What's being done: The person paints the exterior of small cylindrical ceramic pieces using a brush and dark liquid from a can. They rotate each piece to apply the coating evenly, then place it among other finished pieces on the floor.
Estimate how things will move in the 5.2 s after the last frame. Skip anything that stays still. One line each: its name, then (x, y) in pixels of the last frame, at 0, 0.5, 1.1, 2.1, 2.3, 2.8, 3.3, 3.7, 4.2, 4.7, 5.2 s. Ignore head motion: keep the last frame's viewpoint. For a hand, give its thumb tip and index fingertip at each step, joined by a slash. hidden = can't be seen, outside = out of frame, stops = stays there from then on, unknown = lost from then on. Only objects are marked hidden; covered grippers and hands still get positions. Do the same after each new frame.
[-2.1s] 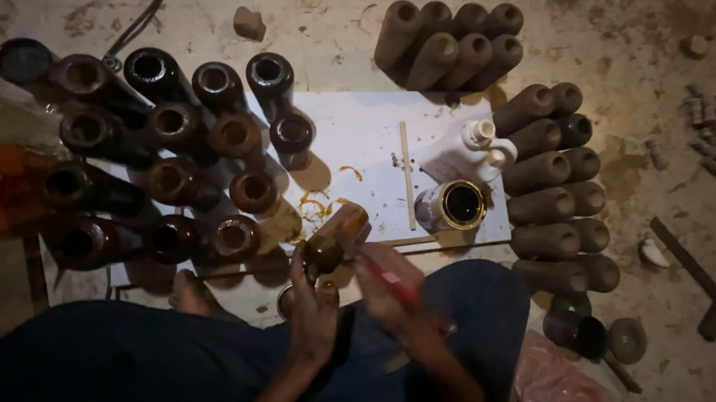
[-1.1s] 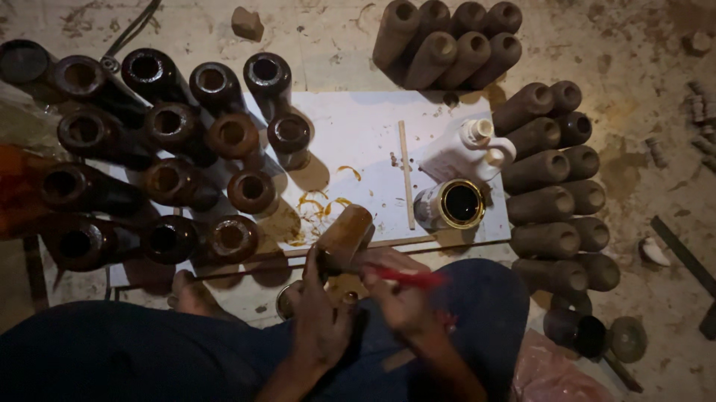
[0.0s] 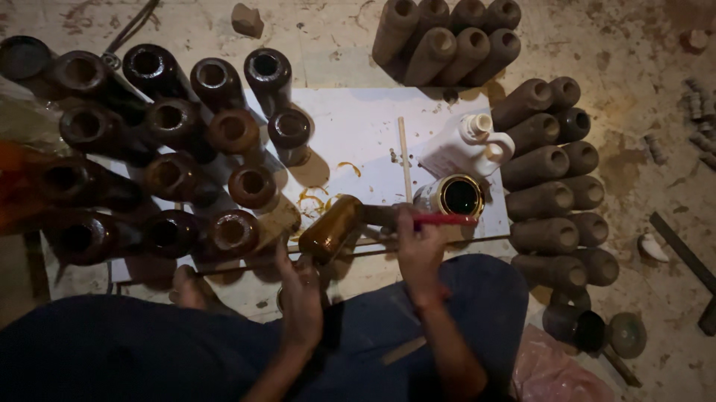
small cylindrical ceramic piece: (331, 229) (329, 232) (332, 235) (339, 235) (338, 235) (329, 232) (332, 232) (346, 204) (353, 207) (361, 212) (334, 237)
red-handled paintbrush: (416, 219) (404, 232) (370, 290) (391, 290) (376, 313) (485, 240) (505, 222) (511, 219) (525, 221) (530, 208) (501, 193)
left hand: (303, 266)/(283, 238) (277, 263)/(278, 238) (323, 279)/(295, 241) (342, 283)/(296, 242) (325, 278)/(292, 238) (277, 265)/(291, 243) (329, 275)/(288, 240) (377, 195)/(326, 154) (404, 201)/(383, 154) (391, 231)/(364, 155) (309, 267)/(274, 228)
right hand: (402, 218)/(392, 218) (390, 223)/(390, 214) (352, 279)/(353, 265) (372, 293)/(367, 279) (367, 309)/(365, 292) (480, 237)/(475, 240) (499, 211)/(491, 211) (501, 206)/(491, 210) (517, 206)/(499, 205) (521, 200)/(509, 199) (489, 189)/(490, 190)

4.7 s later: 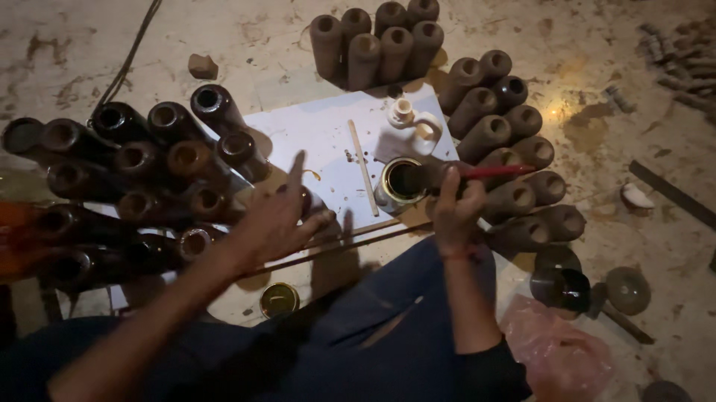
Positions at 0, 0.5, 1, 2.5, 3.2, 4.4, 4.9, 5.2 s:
small cylindrical ceramic piece: (300, 203) (289, 233) (287, 228) (285, 234) stops
red-handled paintbrush: (463, 173) (439, 166) (480, 176) (303, 272) (336, 243) (301, 285) (339, 256) (362, 199)
left hand: (329, 216)/(295, 152) (266, 263)/(233, 233) (261, 259)/(231, 238) (246, 267)/(247, 248) (238, 270)/(251, 253) (243, 265)/(248, 243) stops
right hand: (451, 167)/(446, 170) (426, 164)/(431, 165) (483, 167)/(472, 173) (293, 263)/(291, 249) (322, 240)/(321, 229) (293, 285)/(287, 267) (328, 252)/(321, 249) (350, 201)/(352, 205)

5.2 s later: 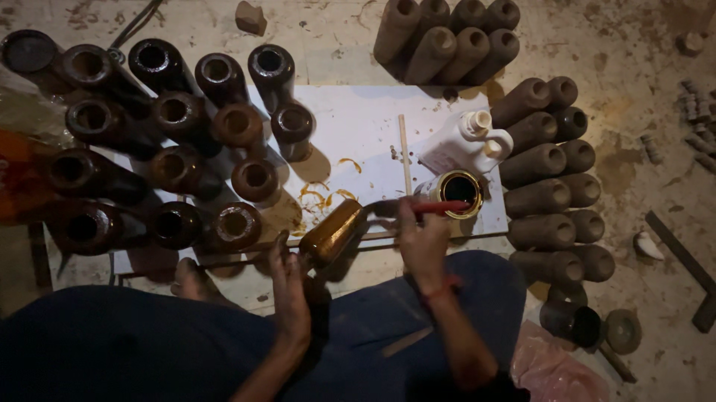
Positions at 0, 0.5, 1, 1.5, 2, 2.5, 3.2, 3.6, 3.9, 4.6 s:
small cylindrical ceramic piece: (331, 232) (334, 233) (329, 231) (331, 232) (337, 235) (335, 231) (367, 198) (384, 198) (380, 200) (343, 230)
red-handled paintbrush: (414, 208) (413, 201) (387, 225) (397, 227) (382, 211) (445, 208) (515, 216) (544, 208) (528, 199) (536, 201)
left hand: (287, 257)/(281, 233) (292, 258)/(285, 232) (276, 253)/(282, 234) (277, 256)/(281, 236) (307, 261)/(292, 234) (294, 257)/(285, 235) (379, 167)/(361, 168) (403, 234)/(405, 187) (399, 219)/(392, 150) (319, 258)/(282, 215)
right hand: (403, 208)/(399, 211) (398, 200)/(394, 198) (374, 228)/(369, 231) (380, 232)/(370, 229) (367, 220)/(359, 220) (431, 204)/(421, 203) (507, 209)/(495, 207) (537, 201)/(523, 200) (514, 192)/(511, 187) (537, 192)/(519, 208)

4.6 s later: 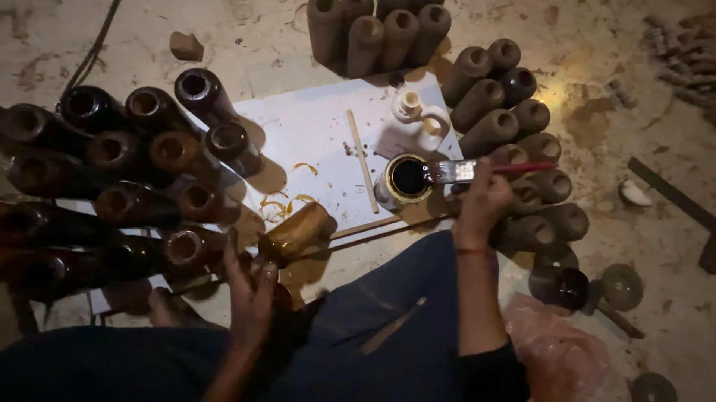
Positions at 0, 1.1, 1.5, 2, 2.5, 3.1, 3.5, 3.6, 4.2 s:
red-handled paintbrush: (488, 170) (345, 270) (331, 285) (291, 308) (317, 287) (313, 282) (351, 206) (345, 210) (357, 207)
left hand: (273, 265)/(231, 230) (237, 264)/(241, 246) (236, 265)/(244, 245) (233, 268)/(254, 250) (250, 267)/(243, 244) (279, 269)/(252, 238) (279, 271)/(256, 242) (279, 270)/(254, 240) (263, 265)/(250, 241)
right hand: (487, 160)/(473, 180) (322, 252)/(319, 241) (311, 278)/(306, 264) (288, 301)/(275, 285) (300, 275)/(297, 265) (303, 278)/(299, 265) (340, 209)/(340, 215) (335, 212)/(326, 213) (341, 203)/(342, 201)

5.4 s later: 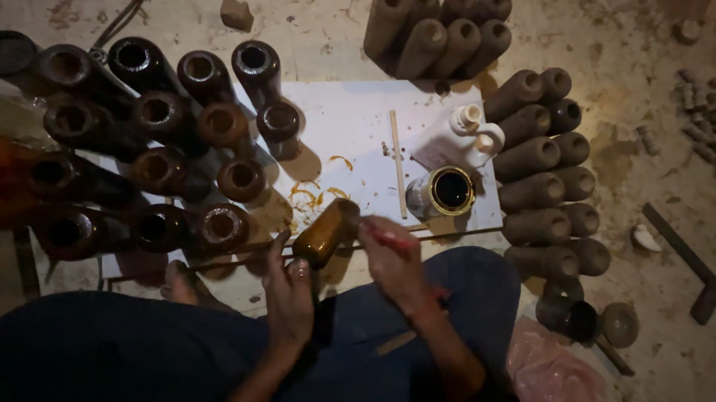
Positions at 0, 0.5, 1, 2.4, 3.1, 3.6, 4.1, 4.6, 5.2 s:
small cylindrical ceramic piece: (324, 232) (320, 231) (322, 231) (324, 230) (315, 226) (316, 224) (324, 232) (339, 236) (339, 246)
red-handled paintbrush: (378, 232) (378, 236) (389, 231) (354, 292) (364, 254) (365, 286) (382, 275) (404, 209) (325, 171)
left hand: (299, 262)/(285, 235) (267, 256)/(275, 239) (267, 255)/(277, 238) (270, 259)/(277, 236) (249, 261)/(272, 251) (258, 263)/(272, 242) (325, 279)/(275, 231) (347, 299)/(315, 242) (350, 304)/(344, 256)
right hand: (364, 233)/(364, 225) (365, 240)/(364, 227) (373, 231)/(372, 221) (338, 287)/(335, 275) (352, 245)/(352, 234) (344, 277)/(343, 267) (364, 271)/(357, 258) (384, 212)/(377, 214) (321, 193)/(335, 201)

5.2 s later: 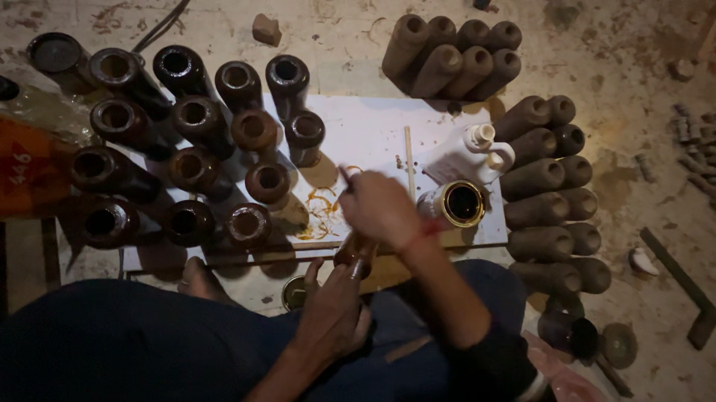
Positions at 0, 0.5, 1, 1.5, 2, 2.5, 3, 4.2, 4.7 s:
small cylindrical ceramic piece: (356, 252) (358, 245) (357, 242) (355, 241) (353, 242) (346, 239) (389, 142) (354, 92) (354, 85)
red-handled paintbrush: (348, 180) (376, 179) (430, 241) (401, 319) (396, 330) (411, 318) (428, 285) (429, 276) (429, 275)
left hand: (363, 309)/(360, 262) (365, 315)/(362, 270) (354, 300)/(324, 241) (347, 294)/(313, 227) (329, 264)/(303, 227) (305, 252)/(321, 253) (414, 93)/(347, 42) (386, 101)/(370, 25) (385, 93)/(368, 6)
right hand: (344, 200)/(355, 209) (361, 178)/(364, 182) (414, 239)/(406, 226) (394, 316)/(391, 291) (382, 318)/(383, 296) (398, 307)/(393, 291) (424, 280)/(413, 266) (426, 274)/(411, 260) (426, 273)/(412, 260)

